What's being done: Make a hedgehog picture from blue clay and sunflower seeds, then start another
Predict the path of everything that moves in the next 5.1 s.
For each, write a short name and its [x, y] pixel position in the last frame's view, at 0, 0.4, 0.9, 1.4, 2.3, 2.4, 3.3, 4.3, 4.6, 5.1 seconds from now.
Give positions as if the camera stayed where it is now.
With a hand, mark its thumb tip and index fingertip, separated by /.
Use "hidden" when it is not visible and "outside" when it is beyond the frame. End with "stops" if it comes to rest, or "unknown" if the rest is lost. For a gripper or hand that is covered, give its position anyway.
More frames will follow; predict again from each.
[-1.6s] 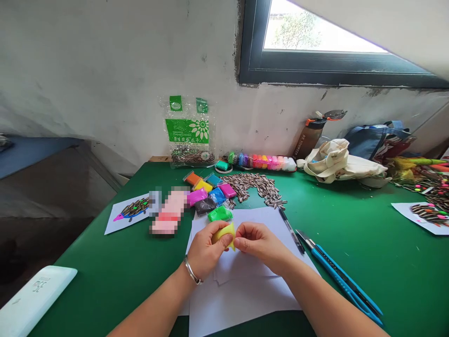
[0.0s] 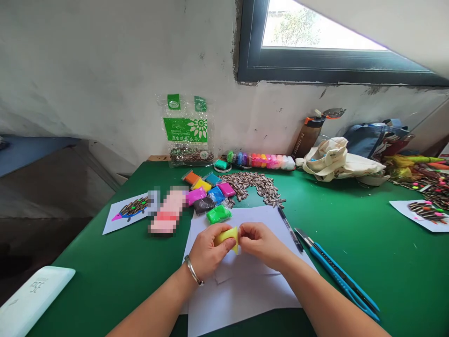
pale yellow clay packet: [227, 238] [226, 237] [230, 230] [233, 227] [225, 228] [223, 228] [231, 238] [230, 235] stops
left hand: [235, 240]/[234, 231] [235, 239]/[234, 231] [239, 244]/[237, 235] [234, 241]/[236, 241] [228, 240]/[226, 250] [227, 240]/[226, 250] [237, 246]/[236, 222] [233, 239]/[238, 238] [231, 235]/[235, 228] [231, 238]/[237, 241]
right hand: [243, 243]/[241, 247] [239, 241]/[238, 245] [238, 234]/[236, 240] [240, 239]/[241, 247] [235, 235]/[242, 244] [235, 234]/[243, 246] [239, 233]/[241, 242] [243, 236]/[232, 230] [245, 235]/[236, 227] [239, 242]/[231, 232]

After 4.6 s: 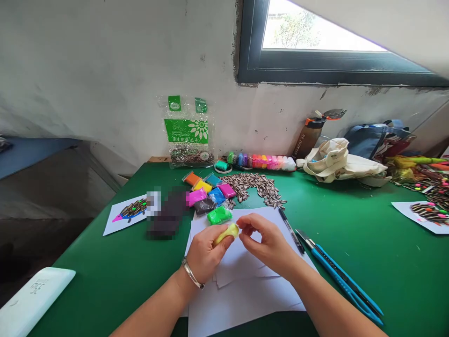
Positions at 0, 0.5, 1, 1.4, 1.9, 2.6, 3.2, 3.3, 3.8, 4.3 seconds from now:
pale yellow clay packet: [227, 233] [229, 236] [230, 238] [231, 241] [227, 238] [228, 243] [225, 236] stops
small piece of yellow clay: hidden hidden hidden hidden [242, 234] [245, 238] [249, 226] [247, 225] [248, 232] [264, 219]
left hand: [231, 237]/[235, 229] [232, 239]/[237, 243] [234, 241]/[239, 244] [235, 240]/[241, 247] [235, 239]/[236, 240] [235, 243]/[238, 249] [231, 236]/[234, 237] stops
right hand: [245, 236]/[236, 229] [240, 243]/[232, 234] [243, 245]/[235, 241] [245, 242]/[242, 243] [239, 238]/[239, 233] [245, 243]/[241, 242] [244, 230]/[244, 227] [245, 229]/[241, 222] [243, 236]/[239, 237] [250, 222]/[248, 219]

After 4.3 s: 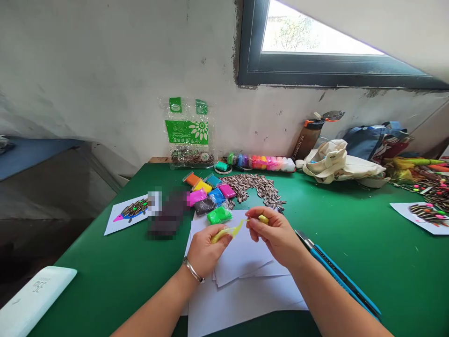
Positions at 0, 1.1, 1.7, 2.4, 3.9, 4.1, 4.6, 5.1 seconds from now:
pale yellow clay packet: [224, 233] [232, 249] [221, 218] [216, 204] stops
small piece of yellow clay: [263, 219] [261, 237] [269, 222] hidden hidden hidden hidden hidden
black pen: [289, 229] [289, 229] [289, 229] [289, 229] [286, 229] [253, 216] [263, 227] [259, 230]
left hand: [232, 235]/[233, 233] [247, 259]/[247, 252] [231, 218]/[231, 213] [227, 211]/[247, 209] [244, 274]/[243, 258] [241, 269]/[241, 264] [183, 212]/[170, 201] [186, 206]/[176, 197]
right hand: [249, 221]/[247, 218] [244, 251]/[235, 235] [260, 207]/[255, 208] [231, 240]/[230, 209] [283, 212]/[273, 202] [265, 213]/[258, 203] [246, 217]/[249, 220] [244, 222]/[246, 224]

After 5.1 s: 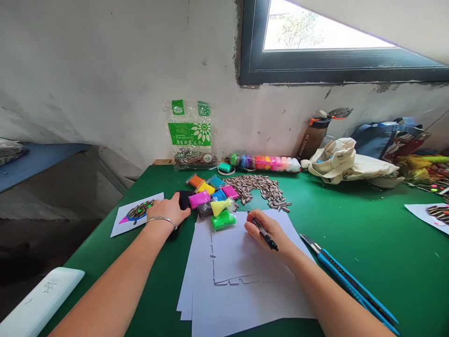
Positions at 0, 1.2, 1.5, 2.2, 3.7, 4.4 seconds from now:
black clay packet: [205, 210] [219, 203] stops
left hand: [190, 208]/[180, 198] [219, 209]/[216, 203] [195, 203]/[184, 196] [191, 206]/[182, 195] [154, 221]/[170, 210] [168, 219]/[181, 212]

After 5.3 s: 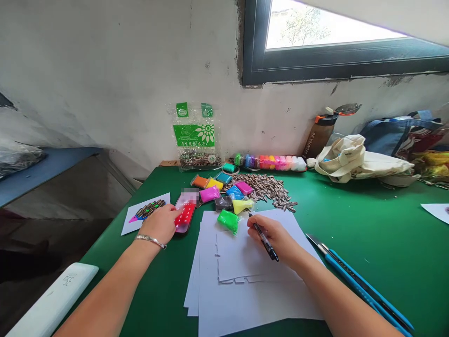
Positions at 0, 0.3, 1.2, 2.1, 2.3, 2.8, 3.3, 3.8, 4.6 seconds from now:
black pen: [265, 239] [266, 238] [263, 235] [292, 223] [273, 224] [271, 223] [274, 223] [269, 237] [262, 245]
small white paper sheet: [244, 253] [244, 253] [251, 250] [259, 249] [247, 249] stops
left hand: [169, 221]/[183, 214] [174, 221]/[185, 217] [244, 270]/[243, 255] [256, 277]/[258, 260] [254, 271]/[254, 264] [236, 240]/[238, 228] [233, 244]/[235, 235] [232, 248]/[232, 231] [228, 252]/[232, 237]
right hand: [251, 231]/[250, 232] [252, 229]/[251, 230] [259, 228]/[250, 222] [268, 209]/[261, 211] [260, 212]/[248, 215] [258, 212]/[248, 217] [255, 214]/[249, 216] [248, 232]/[248, 237] [243, 243]/[240, 246]

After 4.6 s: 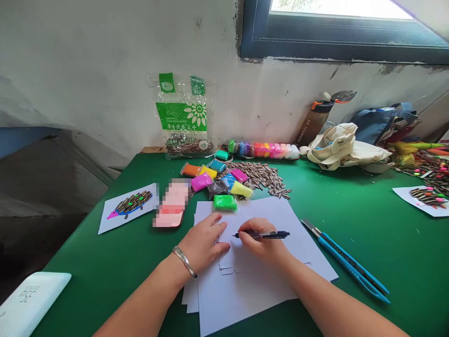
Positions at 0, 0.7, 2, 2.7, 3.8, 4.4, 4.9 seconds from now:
black pen: [262, 234] [259, 234] [275, 220] [283, 213] [265, 235] [262, 237] [273, 227]
right hand: [242, 234]/[239, 237] [238, 234]/[235, 236] [257, 221]/[255, 227] [270, 221]/[271, 226] [244, 239]/[242, 240] [245, 241]/[243, 244] [262, 238]/[261, 241]

